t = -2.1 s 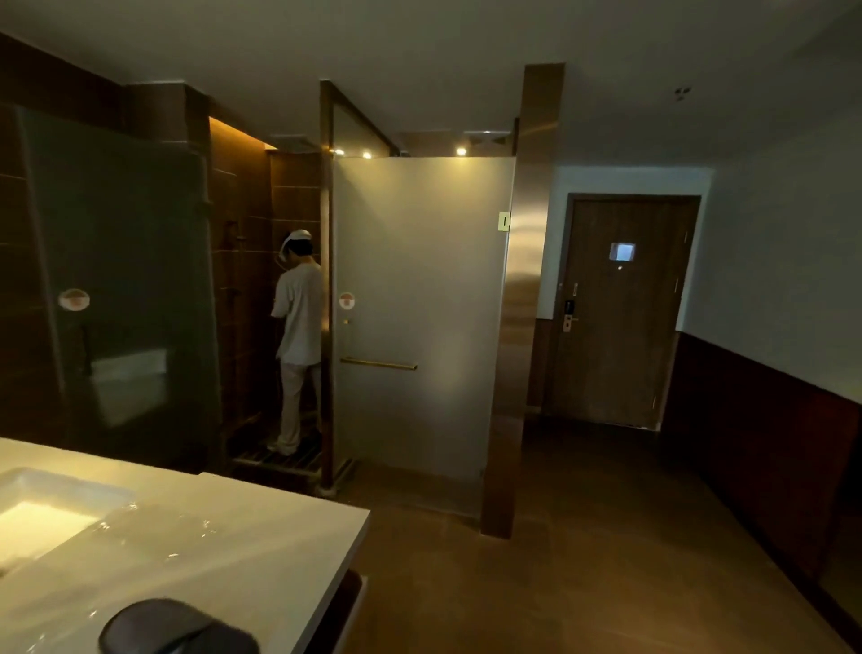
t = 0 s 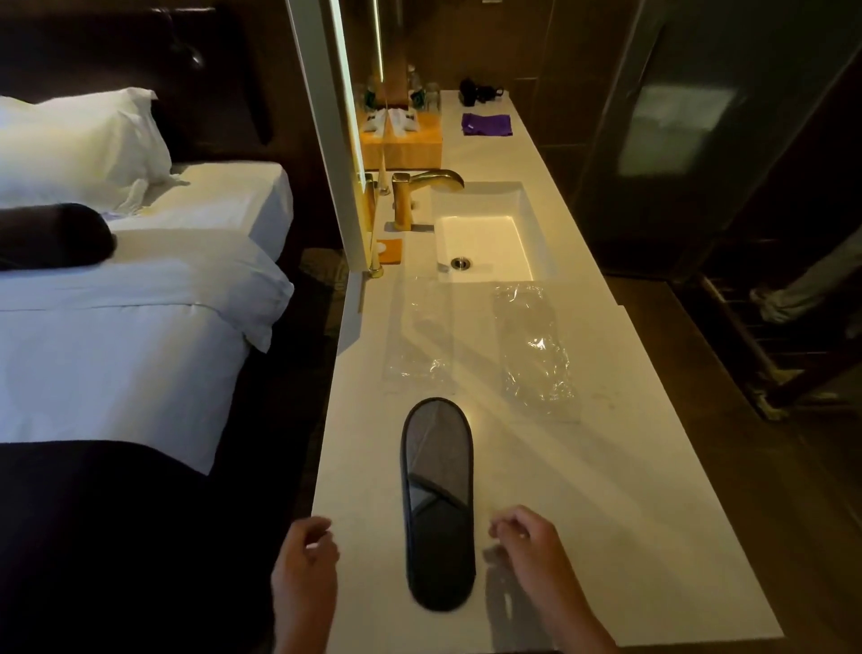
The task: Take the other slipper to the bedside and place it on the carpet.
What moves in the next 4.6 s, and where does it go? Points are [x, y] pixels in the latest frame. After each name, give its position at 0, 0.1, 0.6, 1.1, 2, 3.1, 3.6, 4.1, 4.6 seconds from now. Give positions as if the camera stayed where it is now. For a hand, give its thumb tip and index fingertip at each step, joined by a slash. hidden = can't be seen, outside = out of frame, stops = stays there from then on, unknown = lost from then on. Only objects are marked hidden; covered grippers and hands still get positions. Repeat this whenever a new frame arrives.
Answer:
grey slipper with creased toe: [438, 502] [438, 502] [445, 502] [418, 530] [94, 551] [168, 301] [216, 233] [253, 225] [304, 281]

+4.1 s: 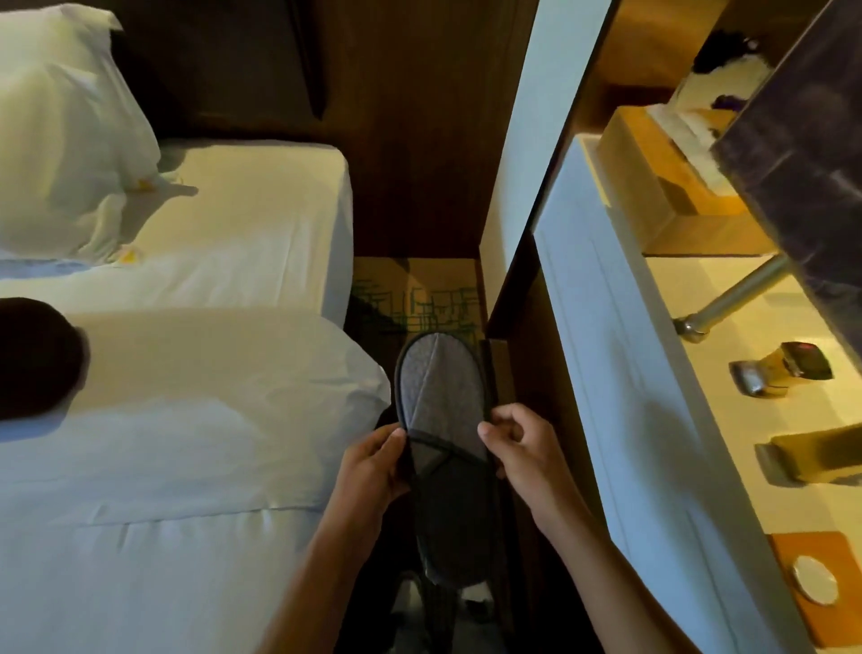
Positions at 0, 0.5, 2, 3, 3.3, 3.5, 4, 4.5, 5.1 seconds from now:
grey slipper with creased toe: [446, 456] [447, 427] [434, 439] [441, 442] stops
grey slipper with smooth toe: hidden hidden [451, 449] [444, 481] [445, 475] stops
left hand: [404, 432]/[428, 441] [420, 421]/[432, 419] [436, 432]/[439, 433] [442, 430]/[440, 426] [442, 431]/[440, 428] [443, 430]/[440, 427] [443, 431]/[440, 426] [443, 430]/[442, 425] [438, 433]/[434, 423]
right hand: [480, 421]/[482, 413] [449, 411]/[469, 402] [458, 453]/[458, 450] [450, 494]/[453, 497] [449, 489]/[447, 489] [447, 488]/[445, 487] [446, 485]/[444, 487] [448, 485]/[443, 489] [453, 485]/[445, 493]

